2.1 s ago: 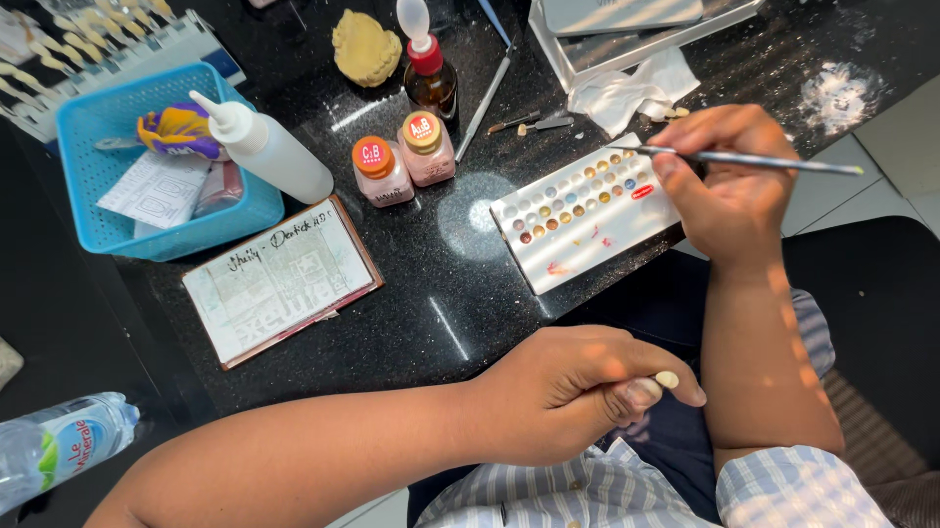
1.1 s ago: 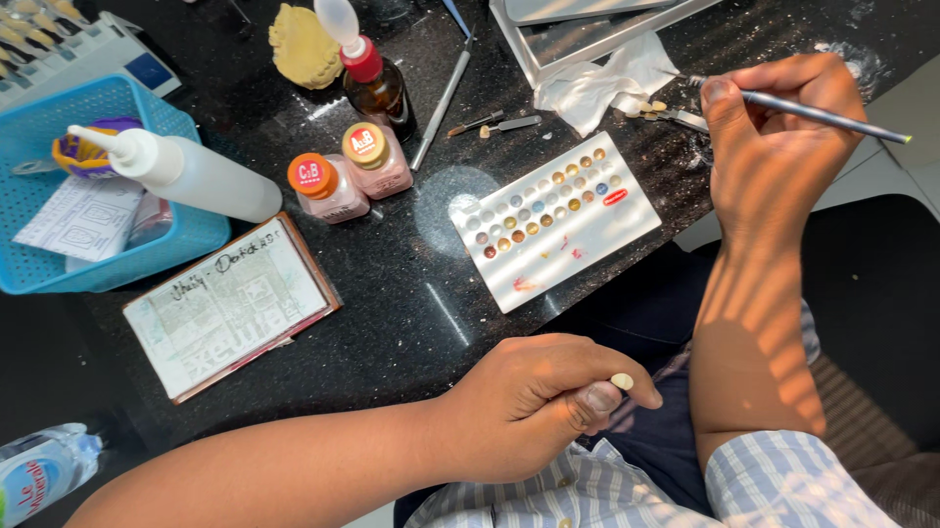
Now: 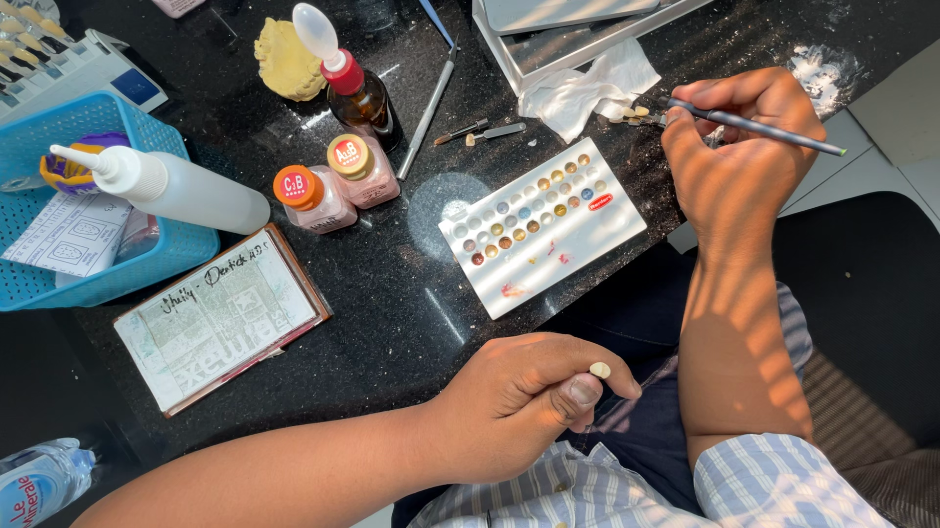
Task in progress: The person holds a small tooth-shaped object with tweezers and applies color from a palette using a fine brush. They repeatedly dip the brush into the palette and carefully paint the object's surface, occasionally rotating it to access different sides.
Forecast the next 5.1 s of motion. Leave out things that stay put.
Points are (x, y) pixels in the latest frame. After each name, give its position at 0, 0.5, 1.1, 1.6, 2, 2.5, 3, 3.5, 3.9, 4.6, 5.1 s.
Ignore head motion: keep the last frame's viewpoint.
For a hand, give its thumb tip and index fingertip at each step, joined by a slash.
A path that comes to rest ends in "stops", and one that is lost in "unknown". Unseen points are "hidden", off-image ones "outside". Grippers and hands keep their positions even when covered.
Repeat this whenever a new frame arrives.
fine paintbrush with dark handle: (746, 125) (774, 110) (797, 110) (701, 149) (655, 110) (650, 96) stops
small tooth crown: (599, 370) (552, 318) (532, 275) (442, 253) (372, 189) (442, 199) (492, 268) (555, 345) (547, 370) (559, 366) (563, 376)
metal locking tweezers: hidden (574, 377) (520, 359) (450, 292) (378, 225) (430, 225) (470, 302) (530, 374) (547, 409) (554, 403) (556, 410)
tooth shade tab with metal stem: (496, 132) (496, 132) (496, 132) (496, 132) (496, 132) (478, 134) (533, 313) (597, 409) (594, 417) (589, 401) (589, 403)
left hand: (600, 377)/(627, 394) (556, 341)/(591, 348) (534, 310)/(583, 289) (454, 291)/(486, 247) (397, 260)/(417, 191) (427, 254)/(460, 226) (476, 335)/(493, 284) (537, 403)/(552, 345) (560, 390)/(571, 361) (575, 372)/(586, 346) (578, 378)/(594, 352)
right hand: (679, 99)/(704, 98) (706, 76)/(726, 79) (750, 78)/(767, 89) (686, 113)/(677, 117) (677, 91)/(646, 72) (500, 140)/(512, 121) (580, 332)/(575, 323) (637, 417)/(627, 413) (591, 400)/(598, 404) (579, 374)/(589, 380) (578, 380)/(583, 383)

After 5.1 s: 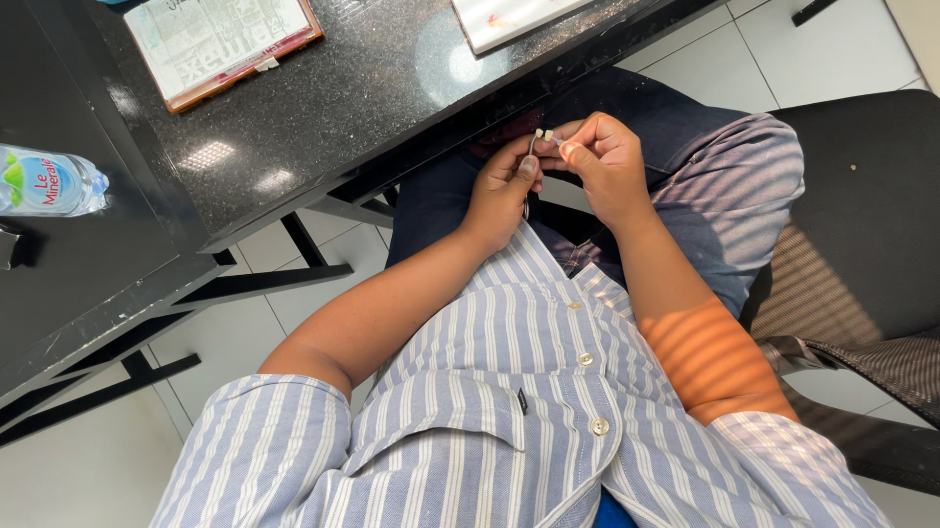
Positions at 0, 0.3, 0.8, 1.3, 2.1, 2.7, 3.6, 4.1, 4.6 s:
small tooth crown: (539, 133) (540, 133) (609, 177) hidden (382, 255) (280, 288) (279, 274) (262, 289) outside
metal locking tweezers: (529, 170) (530, 171) (561, 200) outside (370, 286) (297, 314) (290, 299) (256, 295) outside
tooth shade tab with metal stem: (557, 139) (558, 140) (646, 266) hidden outside (256, 297) (260, 272) (203, 286) outside
left hand: (552, 133)/(572, 111) (553, 134)/(572, 108) (565, 223)/(591, 187) unknown
right hand: (550, 123)/(555, 128) (552, 124)/(559, 132) (693, 242)/(685, 252) unknown

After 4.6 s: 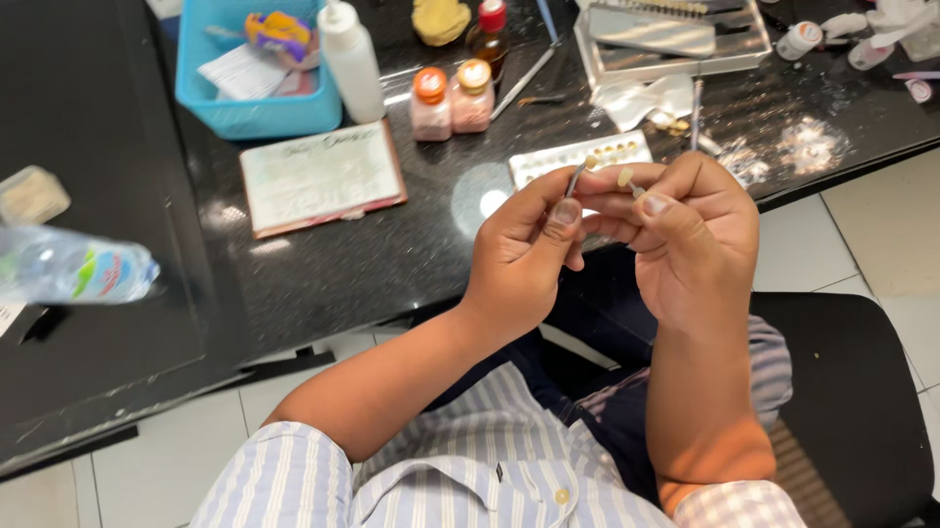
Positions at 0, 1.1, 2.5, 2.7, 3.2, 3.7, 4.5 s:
small tooth crown: (590, 161) (565, 194) (536, 100) (538, 105) (543, 120) (543, 117) (556, 148)
metal locking tweezers: (570, 191) (559, 239) (521, 153) (520, 151) (526, 159) (526, 158) (539, 184)
tooth shade tab with metal stem: (633, 185) (592, 194) (560, 97) (558, 103) (563, 118) (565, 118) (580, 148)
left hand: (571, 208)/(589, 173) (558, 222)/(582, 210) (523, 133)/(551, 121) (524, 135)/(549, 119) (531, 149)/(553, 134) (531, 149)/(553, 131) (544, 177)/(566, 157)
right hand: (654, 197)/(649, 214) (617, 191)/(610, 214) (588, 97)/(586, 114) (586, 99)/(582, 127) (590, 113)/(585, 142) (593, 118)/(587, 135) (608, 148)/(596, 170)

